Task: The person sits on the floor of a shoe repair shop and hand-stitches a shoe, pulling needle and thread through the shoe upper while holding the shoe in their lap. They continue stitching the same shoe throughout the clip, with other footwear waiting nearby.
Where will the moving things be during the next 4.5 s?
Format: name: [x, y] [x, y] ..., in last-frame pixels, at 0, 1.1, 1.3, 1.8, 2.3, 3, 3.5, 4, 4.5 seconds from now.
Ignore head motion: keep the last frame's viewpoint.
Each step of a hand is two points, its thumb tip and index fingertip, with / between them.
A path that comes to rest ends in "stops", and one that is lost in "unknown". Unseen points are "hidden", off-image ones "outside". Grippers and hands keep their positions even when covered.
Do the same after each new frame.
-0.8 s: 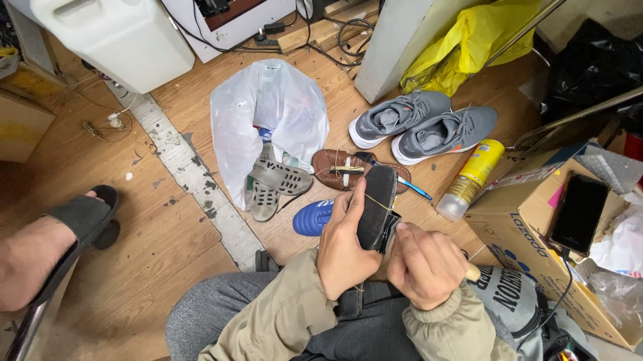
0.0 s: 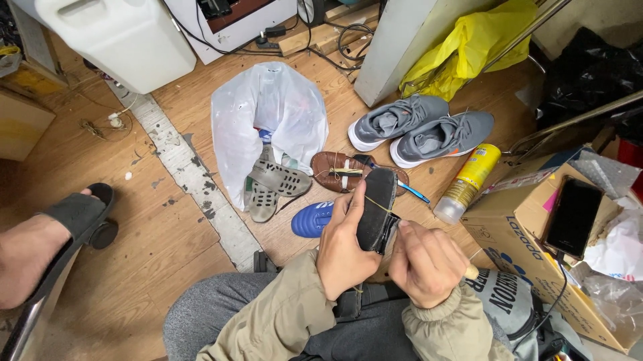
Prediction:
wooden-handled stitching awl: [446, 255] [440, 254] [453, 247] [438, 258] [429, 259] [438, 248] [447, 253] stops
left hand: [372, 251]/[364, 183] [370, 250]/[364, 182] [369, 250]/[367, 182] [374, 239]/[364, 179] [382, 246]/[376, 185] [397, 259]/[381, 187] [369, 245]/[369, 177] [367, 246]/[367, 184] [368, 245]/[366, 184]
right hand: [404, 235]/[402, 228] [407, 229]/[407, 224] [429, 224]/[431, 220] [415, 234]/[404, 228] [395, 239]/[391, 239] [422, 240]/[423, 227] [400, 235]/[394, 234] stops

